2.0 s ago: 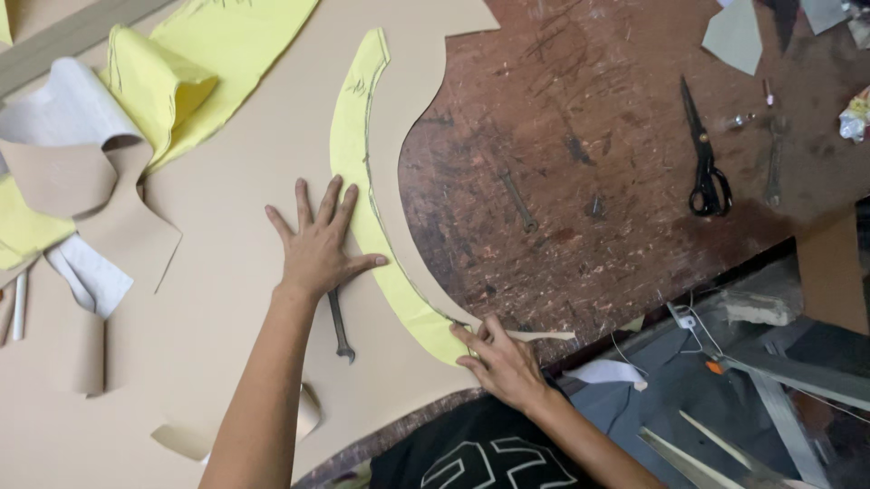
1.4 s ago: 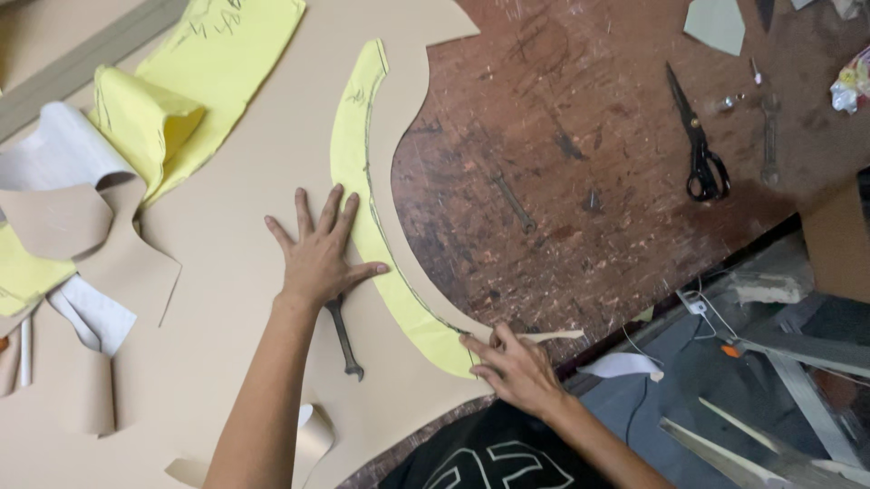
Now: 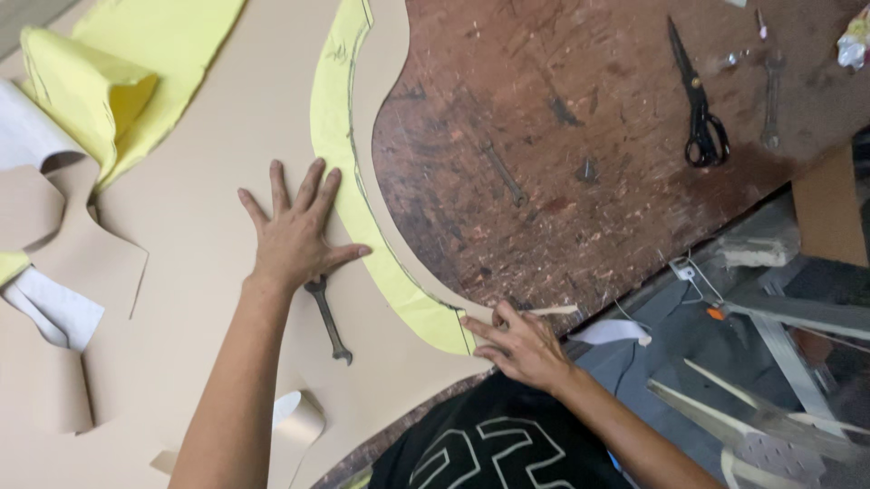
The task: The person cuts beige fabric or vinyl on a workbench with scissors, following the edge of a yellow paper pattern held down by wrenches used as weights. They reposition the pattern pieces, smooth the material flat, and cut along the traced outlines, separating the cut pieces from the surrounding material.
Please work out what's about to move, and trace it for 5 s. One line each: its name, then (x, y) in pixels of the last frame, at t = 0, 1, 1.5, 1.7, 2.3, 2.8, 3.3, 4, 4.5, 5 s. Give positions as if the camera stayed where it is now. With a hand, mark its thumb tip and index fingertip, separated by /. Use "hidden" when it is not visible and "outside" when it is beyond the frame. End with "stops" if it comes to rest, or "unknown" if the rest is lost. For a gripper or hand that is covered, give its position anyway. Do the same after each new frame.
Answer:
small dark open-end wrench: (503, 173) (439, 153) (332, 53) (339, 44) (347, 31) stops
brown open-end wrench: (328, 319) (328, 319) (328, 319) (328, 319) (328, 319) (328, 319) (328, 319) (323, 301) hidden hidden
white marking pen: hidden (473, 174) (343, 85) (347, 74) (376, 77) hidden hidden hidden hidden hidden
left hand: (373, 257)/(333, 170) (371, 255)/(333, 164) (371, 253)/(333, 162) (371, 256)/(335, 165) (370, 253)/(334, 163) (375, 258)/(349, 200) (430, 339)/(400, 280) (334, 314)/(308, 299) unknown
right hand: (477, 356)/(462, 321) (450, 179)/(455, 175) (334, 81)/(350, 48) (339, 75)/(353, 36) (357, 70)/(372, 34) (469, 344)/(453, 313) (494, 360)/(475, 331) (486, 356)/(467, 328) (470, 338)/(451, 310) (474, 333)/(453, 308)

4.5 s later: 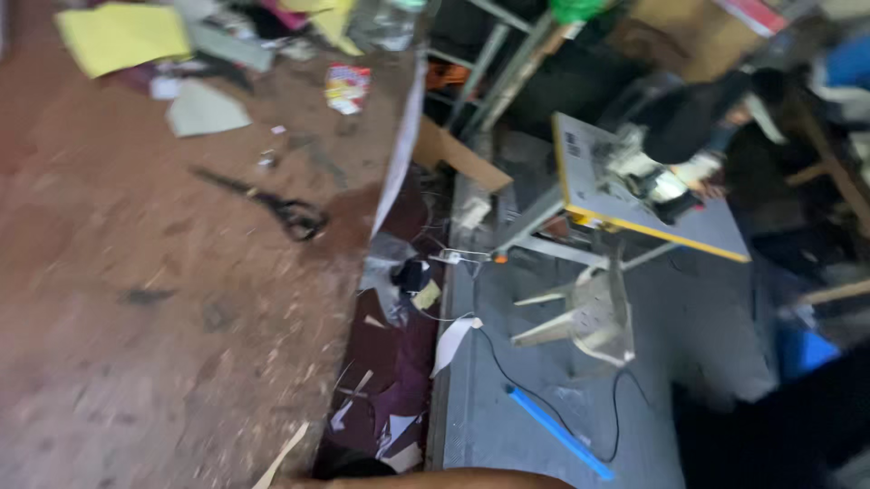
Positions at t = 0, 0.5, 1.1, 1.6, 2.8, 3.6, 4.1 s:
white marking pen: hidden hidden hidden hidden (291, 456) (241, 434) (266, 432)
right hand: outside outside outside outside (277, 467)/(253, 451) (231, 436)/(209, 418) (259, 425)/(231, 412)

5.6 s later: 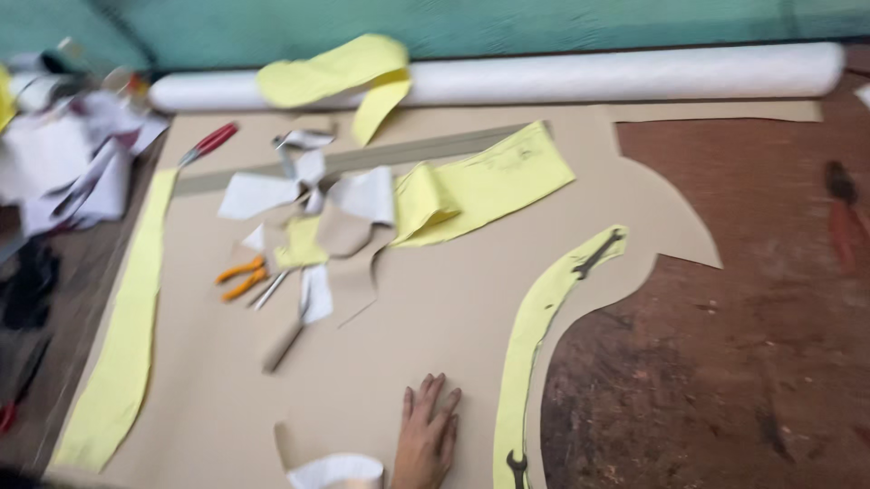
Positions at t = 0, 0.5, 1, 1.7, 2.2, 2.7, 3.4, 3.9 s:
silver ratchet wrench: (287, 160) (287, 160) (287, 160) hidden hidden hidden (529, 342) (535, 346)
white marking pen: hidden hidden hidden outside (443, 485) (434, 482) outside outside
curled beige and white vinyl strip: (333, 470) (321, 473) (233, 349) hidden hidden hidden hidden hidden
left hand: (451, 420)/(453, 392) outside/(345, 461) (224, 317)/(209, 304) (308, 164)/(297, 147) unknown

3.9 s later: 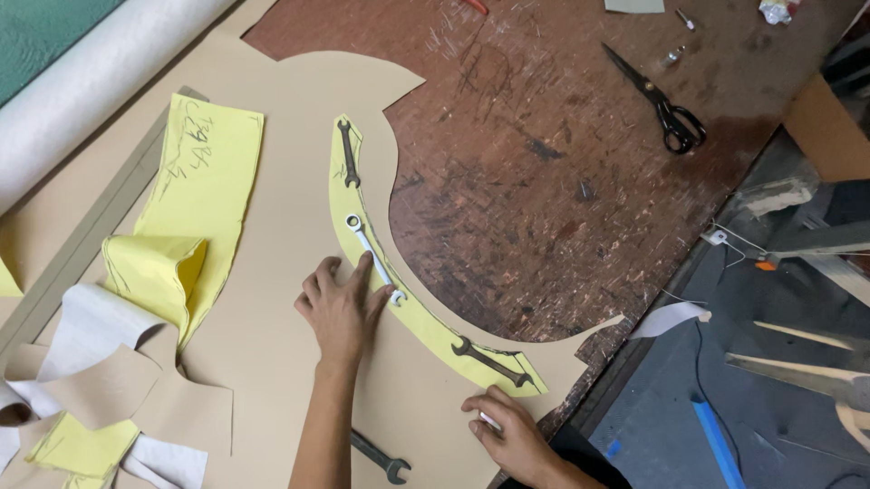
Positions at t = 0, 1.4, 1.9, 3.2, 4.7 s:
black tailor's scissors: (661, 102) (661, 102) (661, 102) (652, 100) (608, 451)
white marking pen: (489, 421) (658, 344) (530, 205) (551, 200) (551, 200)
left hand: (391, 289)/(366, 256) (470, 450)/(460, 421) (370, 434)/(341, 429) (517, 389)/(485, 353) (522, 388)/(503, 352)
right hand: (472, 424)/(466, 410) (637, 329)/(634, 327) (537, 213)/(523, 200) (654, 135)/(670, 113) outside/(616, 476)

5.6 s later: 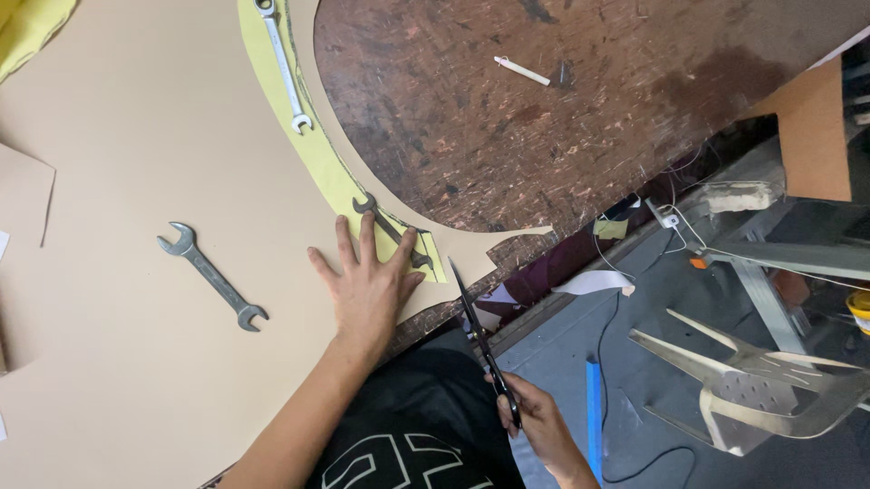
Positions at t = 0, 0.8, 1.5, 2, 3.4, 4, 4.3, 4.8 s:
black tailor's scissors: (484, 345) (473, 322) (503, 324) (573, 366) (526, 288) (511, 295) (495, 302) (483, 313)
large beige vinyl sheet: (156, 177) (156, 177) (156, 177) (156, 177) (199, 319) (195, 318) (194, 313) (188, 307)
small pointed beige vinyl offcut: hidden (485, 246) (519, 257) hidden hidden hidden hidden hidden
left hand: (421, 278)/(411, 233) (421, 277)/(410, 231) (421, 276)/(410, 229) (365, 277)/(352, 252) (461, 301)/(471, 303) (461, 306)/(472, 312) (461, 314)/(470, 320) (454, 332)/(460, 336)
right hand: (500, 398)/(488, 377) (487, 373)/(475, 355) (514, 372)/(502, 355) (610, 405)/(582, 390) (584, 303)/(563, 292) (570, 315)/(548, 305) (558, 326)/(540, 319) (547, 349)/(525, 335)

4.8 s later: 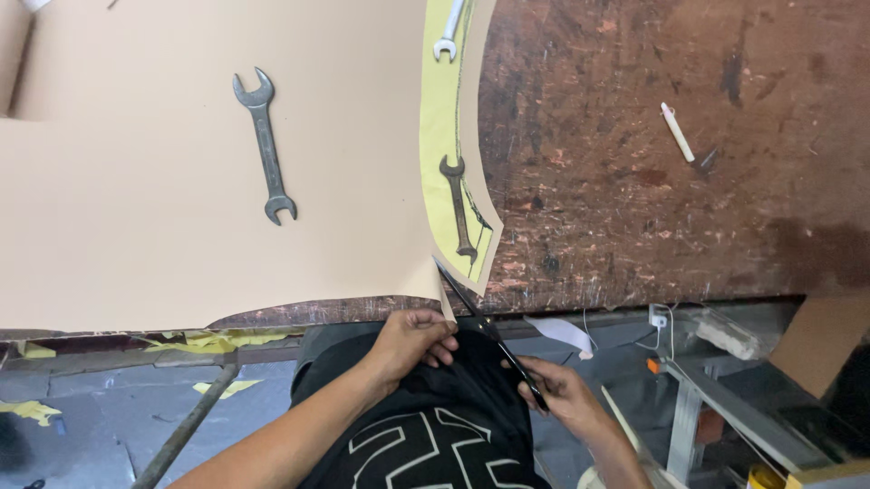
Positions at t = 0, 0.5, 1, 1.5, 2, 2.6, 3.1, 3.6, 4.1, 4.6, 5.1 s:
black tailor's scissors: (491, 330) (478, 341) (465, 328) (457, 331) (446, 317) (431, 302) (421, 291) (410, 282) (402, 274) (400, 259) (402, 251)
large beige vinyl sheet: (217, 156) (219, 125) (216, 116) (215, 98) (219, 93) (228, 70) (236, 50) (241, 54) (241, 66) (242, 76) (239, 101)
left hand: (450, 327)/(453, 333) (434, 331)/(433, 339) (424, 335)/(424, 342) (416, 339)/(415, 345) (412, 340)/(410, 345) (389, 352)/(387, 351) (353, 360)/(349, 353) (286, 346)/(281, 339) (237, 322)/(230, 314) (189, 283)/(190, 275) (146, 251)/(143, 241)
right hand: (521, 388)/(507, 362) (502, 402)/(486, 373) (481, 391)/(469, 360) (473, 396)/(459, 363) (462, 381)/(448, 346) (438, 362)/(430, 333) (425, 352)/(417, 322) (410, 341)/(413, 308) (401, 326)/(405, 294) (393, 315)/(397, 284) (396, 307)/(397, 283)

